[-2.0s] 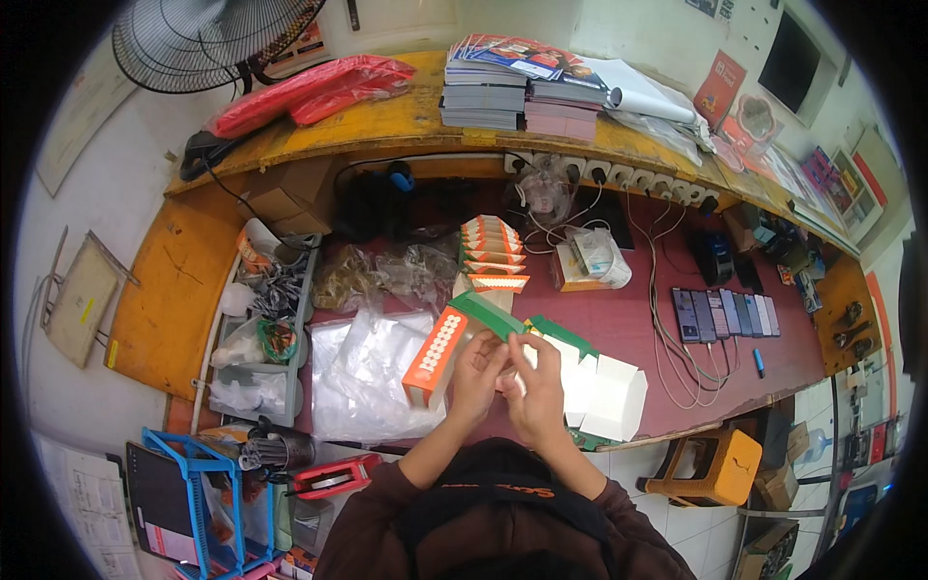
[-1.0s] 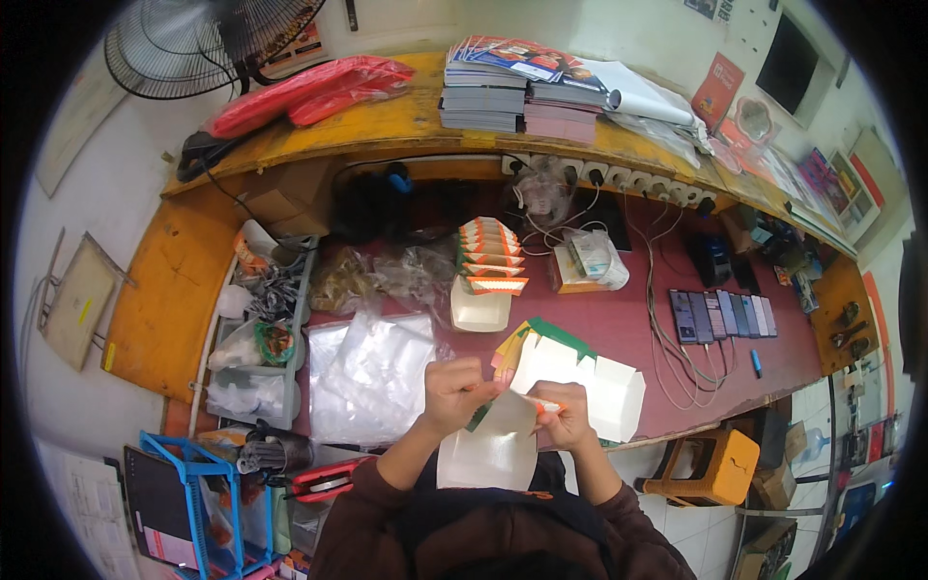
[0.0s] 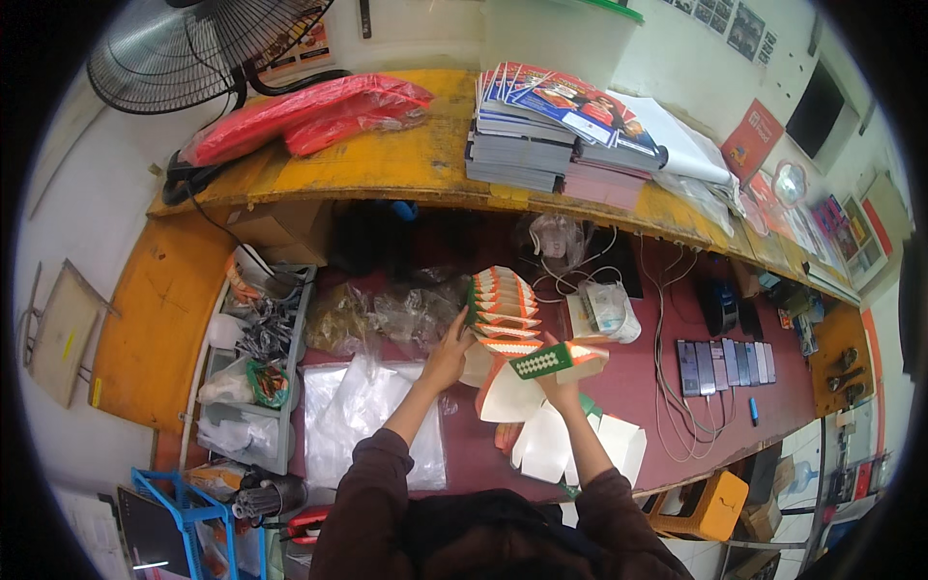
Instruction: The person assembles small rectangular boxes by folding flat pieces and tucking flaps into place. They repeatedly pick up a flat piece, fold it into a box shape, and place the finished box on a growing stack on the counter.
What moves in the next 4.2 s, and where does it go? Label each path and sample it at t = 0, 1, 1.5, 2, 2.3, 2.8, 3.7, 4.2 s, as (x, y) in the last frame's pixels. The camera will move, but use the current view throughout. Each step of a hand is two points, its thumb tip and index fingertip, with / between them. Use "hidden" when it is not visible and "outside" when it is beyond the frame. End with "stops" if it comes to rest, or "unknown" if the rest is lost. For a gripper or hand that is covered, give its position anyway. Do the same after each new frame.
printed cardboard food box: (531, 377) (507, 373) stops
printed cardboard food box: (580, 445) (580, 445) (583, 445) (571, 419) (552, 472) (537, 469) (561, 439) (506, 468)
left hand: (464, 351)/(476, 336) (534, 458)/(543, 433) (560, 483)/(569, 461) (550, 443)/(556, 437) (565, 468)/(560, 459) (558, 480)/(553, 451) (554, 463)/(548, 463) (529, 451)/(522, 427)
right hand: (534, 370)/(545, 344) (617, 476)/(649, 477) (631, 460)/(633, 455) (586, 464)/(595, 447) (580, 465)/(584, 464) (557, 485)/(564, 471) (603, 439)/(597, 436) (570, 454)/(574, 446)

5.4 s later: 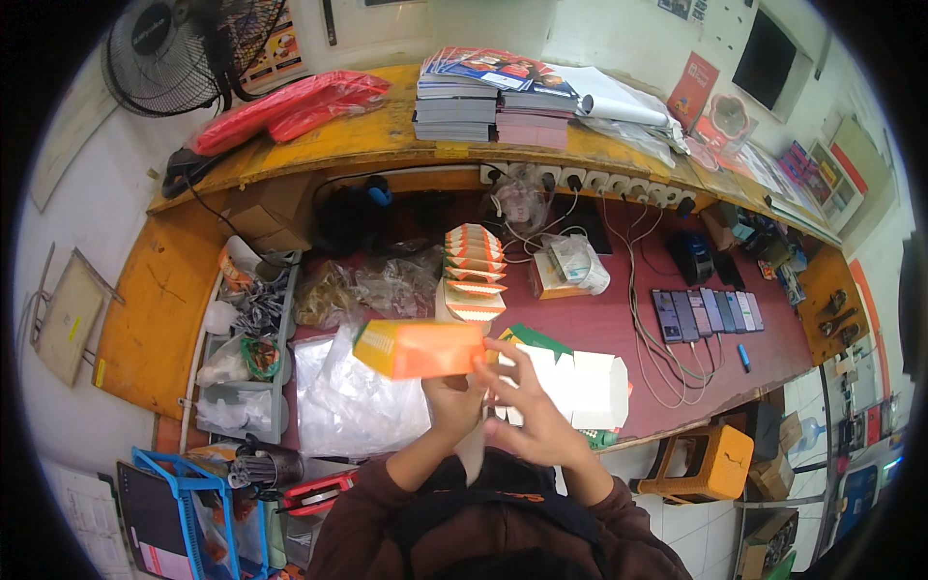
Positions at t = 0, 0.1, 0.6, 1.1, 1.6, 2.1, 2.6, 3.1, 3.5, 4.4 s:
printed cardboard food box: (432, 362) (426, 340) (441, 375) (426, 373) (423, 354) (478, 364) (480, 358) (440, 384) (469, 346) (433, 363)
left hand: (484, 357)/(466, 333) (465, 345)/(443, 321) (527, 388)/(520, 383) (502, 369)/(505, 357) (465, 352)/(468, 327) (413, 329)/(433, 322) (476, 345)/(482, 336) (499, 392)/(491, 374) (490, 371)/(480, 335) (486, 366)/(464, 340)
right hand: (482, 428)/(476, 359) (474, 419)/(478, 346) (527, 349)/(524, 346) (520, 367)/(522, 354) (503, 380)/(486, 340) (532, 351)/(534, 346) (512, 359)/(519, 357) (502, 382)/(506, 375) (492, 384)/(488, 359) (516, 363)/(519, 361)

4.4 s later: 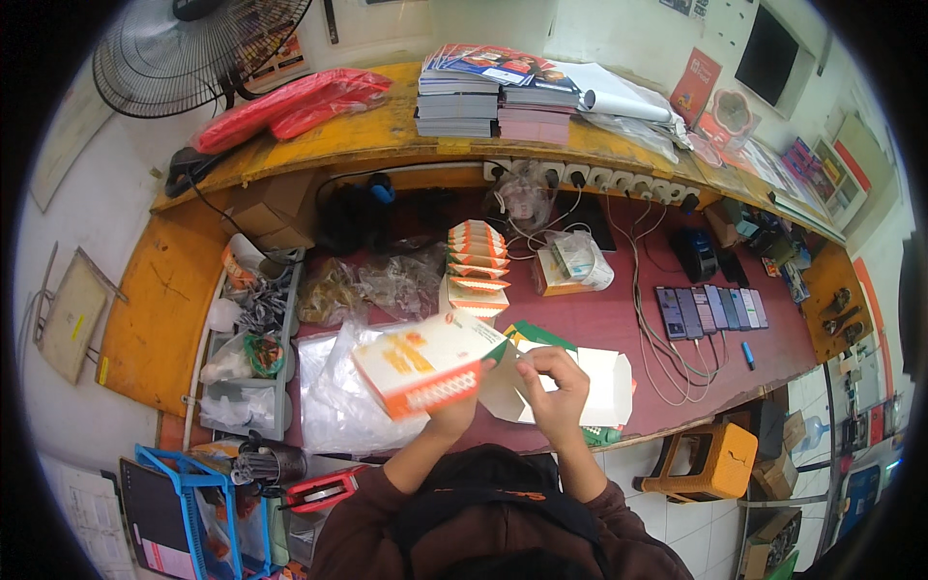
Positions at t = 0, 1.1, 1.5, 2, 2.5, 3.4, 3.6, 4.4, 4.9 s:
printed cardboard food box: (435, 365) (440, 344) (431, 383) (432, 349) (499, 326) (476, 438) (478, 437) (520, 357) (488, 309)
left hand: (488, 369)/(467, 343) (446, 340)/(430, 323) (498, 392)/(495, 366) (498, 376)/(502, 360) (507, 391)/(514, 378) (491, 408)/(482, 407) (470, 411)/(485, 407) (445, 311)/(448, 294) (447, 299)/(436, 274)
right hand: (518, 366)/(522, 363) (486, 385)/(503, 346) (515, 356)/(512, 355) (510, 355)/(514, 360) (509, 350)/(525, 323) (508, 418)/(528, 423) (524, 409)/(529, 419) (522, 349)/(519, 336) (489, 304)/(494, 288)

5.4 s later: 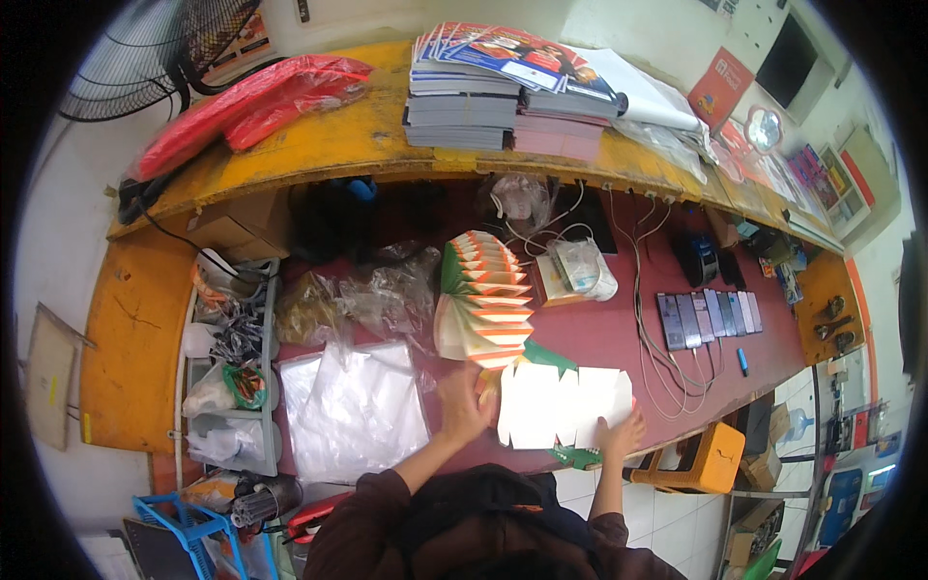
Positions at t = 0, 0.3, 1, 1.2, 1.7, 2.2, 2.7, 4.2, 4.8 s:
printed cardboard food box: (483, 342) (483, 342) (495, 353) (482, 340) (518, 434) stops
printed cardboard food box: (566, 407) (563, 409) (557, 405) (559, 401) (596, 392) (564, 409) (542, 475) (549, 460) (534, 478)
stack of nested folded boxes: (483, 297) (483, 297) (490, 309) (479, 299) (498, 341) stops
left hand: (492, 395)/(474, 363) (523, 446)/(531, 420) (494, 341)/(485, 303) (495, 344)/(489, 304) (476, 408)/(472, 388) (515, 408)/(534, 392) (556, 449)/(554, 437) (578, 471)/(576, 463) (555, 465)/(558, 444)
right hand: (604, 418)/(638, 408) (604, 429)/(627, 420) (600, 423)/(617, 416) (592, 437)/(606, 429) (642, 409)/(647, 402) (559, 441)/(562, 423) (571, 445)/(580, 436) (603, 447)/(595, 445) (565, 480)/(576, 462)

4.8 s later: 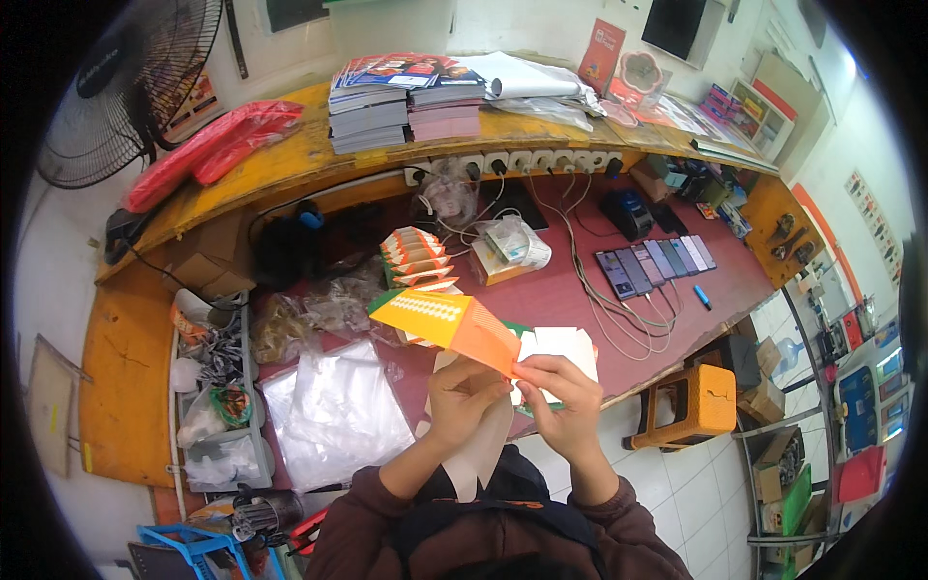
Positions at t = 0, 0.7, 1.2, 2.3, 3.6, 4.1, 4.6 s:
printed cardboard food box: (461, 355) (406, 343) (409, 382) (444, 388) (423, 365) (411, 385) (402, 401)
left hand: (507, 385)/(504, 364) (508, 386)/(494, 385) (488, 378)/(492, 370) (483, 379)/(479, 371) (483, 370)/(474, 357) unknown
right hand: (516, 390)/(517, 366) (500, 365)/(508, 371) (502, 368)/(506, 364) (488, 369)/(494, 363) (499, 366)/(504, 359) (496, 386)/(495, 371) (487, 401)/(484, 389)

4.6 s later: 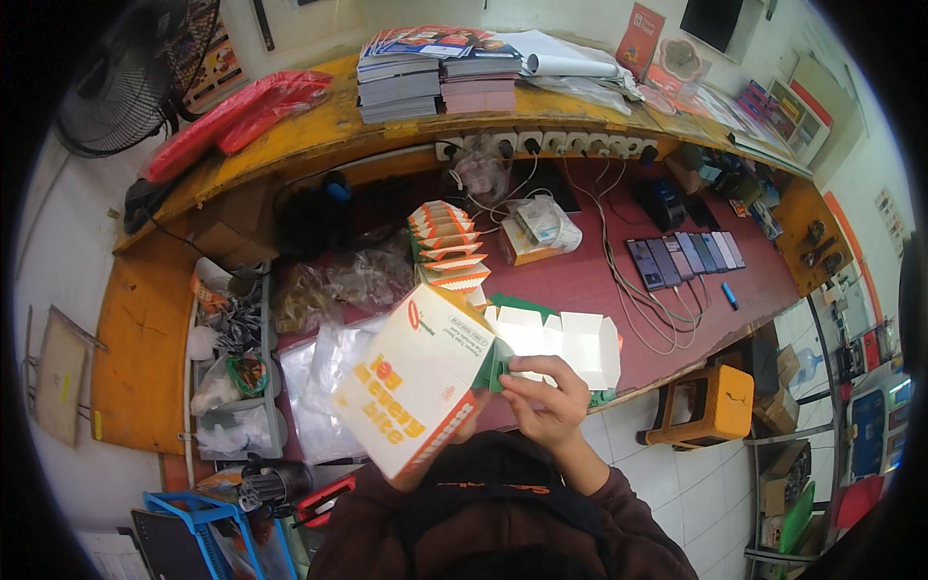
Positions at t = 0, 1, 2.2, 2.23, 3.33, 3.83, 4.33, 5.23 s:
printed cardboard food box: (420, 380) (452, 364) (588, 367) (588, 370) (539, 471) (557, 444) (528, 404) (473, 282)
right hand: (508, 385)/(506, 373) (517, 360)/(519, 333) (571, 435)/(587, 428) (568, 434)/(587, 426) (563, 456)/(570, 448) (620, 427)/(612, 442) (551, 420)/(540, 411) (468, 267)/(479, 254)

